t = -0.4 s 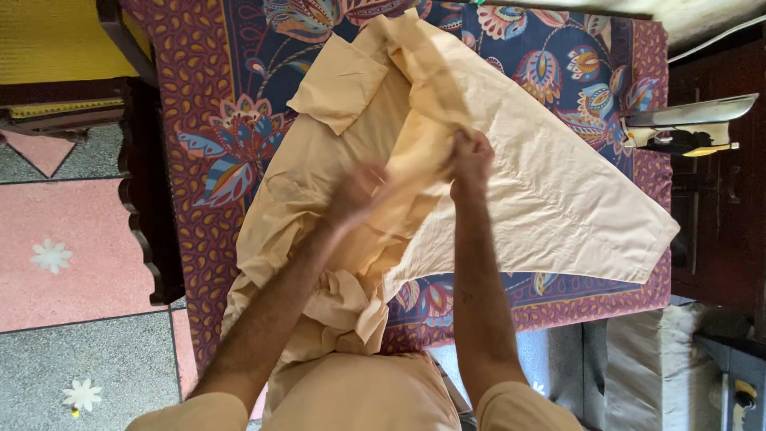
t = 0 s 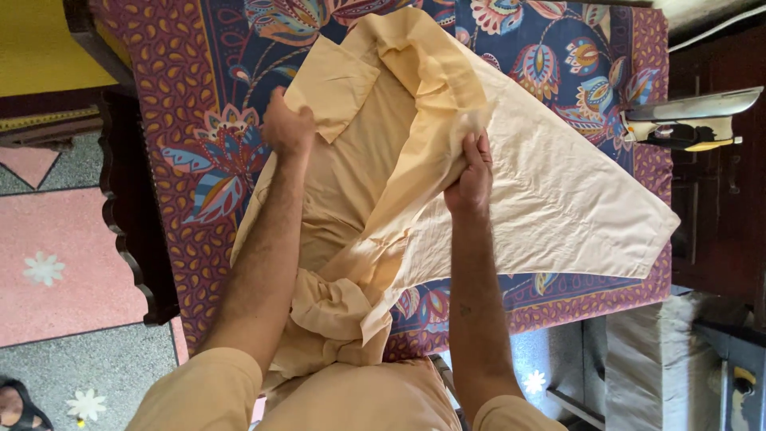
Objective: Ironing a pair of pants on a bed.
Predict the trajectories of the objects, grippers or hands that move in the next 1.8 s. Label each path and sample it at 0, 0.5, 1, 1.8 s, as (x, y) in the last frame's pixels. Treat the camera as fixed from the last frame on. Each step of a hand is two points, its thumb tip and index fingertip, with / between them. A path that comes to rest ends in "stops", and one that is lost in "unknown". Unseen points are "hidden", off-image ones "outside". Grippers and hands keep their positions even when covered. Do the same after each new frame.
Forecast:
left hand: (306, 105)/(276, 85) (396, 171)/(403, 155) (370, 163)/(383, 155) (262, 176)/(257, 183)
right hand: (470, 135)/(470, 117) (472, 130)/(475, 109) (394, 136)/(407, 94) (331, 209)/(326, 199)

